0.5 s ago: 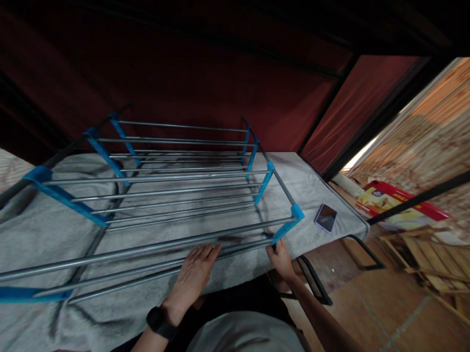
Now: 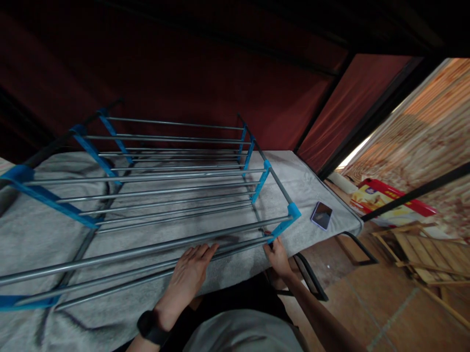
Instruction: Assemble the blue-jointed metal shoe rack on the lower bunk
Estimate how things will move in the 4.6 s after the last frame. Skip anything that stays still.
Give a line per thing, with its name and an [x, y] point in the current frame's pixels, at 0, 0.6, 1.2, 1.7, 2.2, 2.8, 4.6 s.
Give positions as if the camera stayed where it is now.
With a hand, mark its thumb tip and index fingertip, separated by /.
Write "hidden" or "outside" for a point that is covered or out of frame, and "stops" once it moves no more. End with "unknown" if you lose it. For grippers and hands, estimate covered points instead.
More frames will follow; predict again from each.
metal shoe rack with blue joints: [184, 191] [185, 191] [184, 191] [184, 190] [185, 190] [184, 192] [188, 203]
left hand: [199, 262]/[219, 247] [197, 261]/[219, 247] [201, 258]/[219, 246] [201, 259]/[219, 248] [201, 259]/[220, 249] [201, 258]/[219, 247] [95, 326]/[107, 308]

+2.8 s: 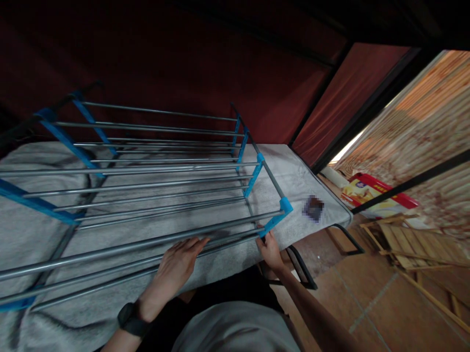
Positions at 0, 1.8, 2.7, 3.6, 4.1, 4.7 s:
metal shoe rack with blue joints: [173, 186] [177, 197] [167, 187] [168, 186] [175, 187] [166, 186]
thin gray metal rod: [169, 266] [178, 269] [168, 265] [169, 269] [169, 267] [162, 263]
left hand: [191, 253]/[210, 242] [76, 327]/[90, 308] [29, 316]/[30, 307] [28, 316]/[37, 308] [28, 315]/[30, 308] [169, 278]/[180, 260]

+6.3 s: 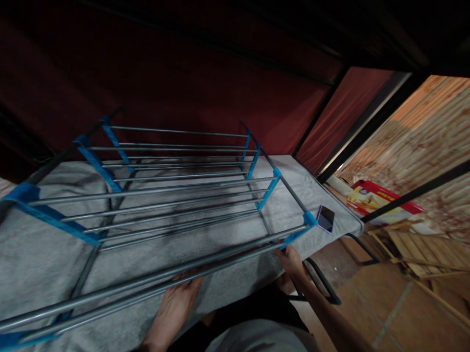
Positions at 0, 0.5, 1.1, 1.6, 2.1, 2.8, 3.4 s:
left hand: [191, 288]/[204, 280] [202, 285]/[208, 275] stops
right hand: [277, 248]/[277, 246] [277, 250]/[276, 246] [278, 253]/[276, 248] [277, 254]/[275, 249] [276, 255]/[274, 248] [268, 224]/[263, 223] [247, 223]/[239, 220]

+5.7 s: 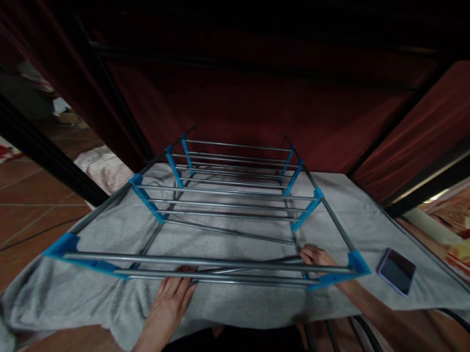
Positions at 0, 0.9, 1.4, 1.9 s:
thin gray metal rod: [217, 270] [231, 277] stops
thin gray metal rod: [228, 232] [228, 231] [224, 225] [231, 221]
left hand: [193, 289]/[196, 273] [204, 245]/[219, 231] [194, 274]/[201, 260] [217, 234]/[230, 225]

